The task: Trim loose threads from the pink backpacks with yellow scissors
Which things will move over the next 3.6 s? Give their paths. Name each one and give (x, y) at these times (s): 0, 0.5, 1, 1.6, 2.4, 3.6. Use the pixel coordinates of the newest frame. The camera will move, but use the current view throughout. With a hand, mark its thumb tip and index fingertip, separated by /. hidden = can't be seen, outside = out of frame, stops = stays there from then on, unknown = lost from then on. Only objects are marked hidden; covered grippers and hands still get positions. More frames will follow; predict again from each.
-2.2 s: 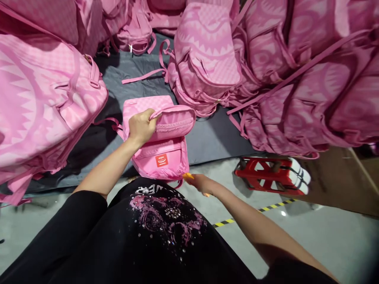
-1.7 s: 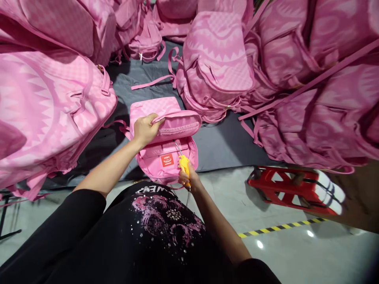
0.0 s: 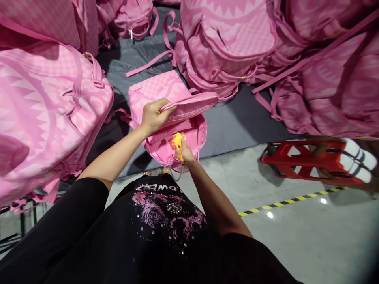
pink patterned backpack: (168, 118) (170, 118) (171, 118) (178, 123) (169, 127) (171, 123)
yellow tool with metal tip: (178, 143) hidden hidden (198, 127) (161, 148) (189, 146)
left hand: (176, 105)/(171, 111) (201, 163)/(203, 163) (183, 162)/(182, 162) (176, 151)/(164, 141) (160, 116)/(157, 126) (160, 106)/(156, 116)

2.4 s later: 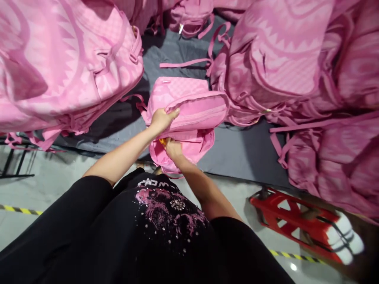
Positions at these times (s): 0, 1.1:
yellow tool with metal tip: (163, 142) (192, 150)
left hand: (178, 108)/(171, 116) (182, 97)/(174, 107)
right hand: (165, 145)/(171, 141) (200, 149)/(188, 149)

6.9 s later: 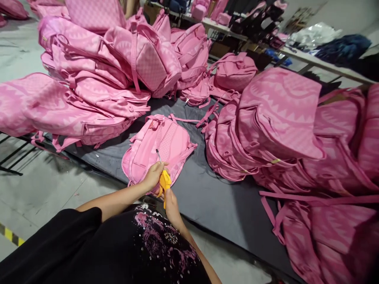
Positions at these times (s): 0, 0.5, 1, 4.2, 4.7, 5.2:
pink patterned backpack: (157, 151) (156, 154) (155, 154) (163, 155) (164, 154) (167, 150)
yellow tool with metal tip: (165, 181) (181, 157) hidden (178, 199) (180, 205) (173, 228)
left hand: (166, 163)/(167, 162) (149, 174)/(149, 158) (130, 158)/(138, 167) (146, 168)/(148, 172) (145, 166)/(146, 172) (152, 160)/(156, 165)
right hand: (170, 187)/(160, 187) (181, 159)/(181, 169) unknown

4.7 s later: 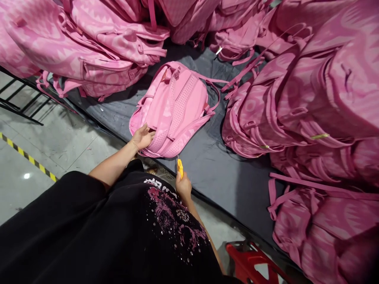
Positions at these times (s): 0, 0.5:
yellow tool with metal tip: (180, 168) (169, 184)
left hand: (149, 122)/(149, 129) (157, 117)/(161, 124)
right hand: (179, 172)/(180, 174) (168, 186)/(167, 188)

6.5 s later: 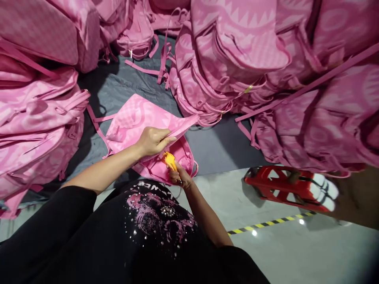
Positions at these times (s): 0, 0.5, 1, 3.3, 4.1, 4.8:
yellow tool with metal tip: (170, 161) (167, 163) (172, 154) (197, 154) (185, 159) (173, 165)
left hand: (176, 137)/(163, 143) (185, 139)/(168, 141) (155, 113)/(152, 119) unknown
right hand: (174, 157)/(167, 165) (168, 161)/(171, 173) (176, 153)/(168, 162) (195, 158)/(198, 156) unknown

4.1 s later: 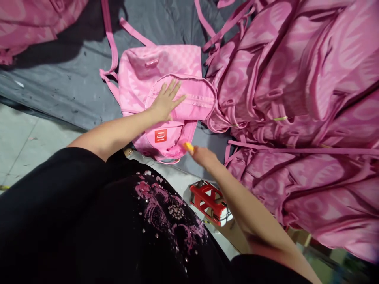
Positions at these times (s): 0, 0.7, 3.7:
pink patterned backpack: (163, 101) (168, 94) (198, 96)
yellow tool with metal tip: (182, 141) (170, 139) hidden
left hand: (181, 113)/(187, 94) (165, 106)/(183, 98) (189, 155)/(200, 164)

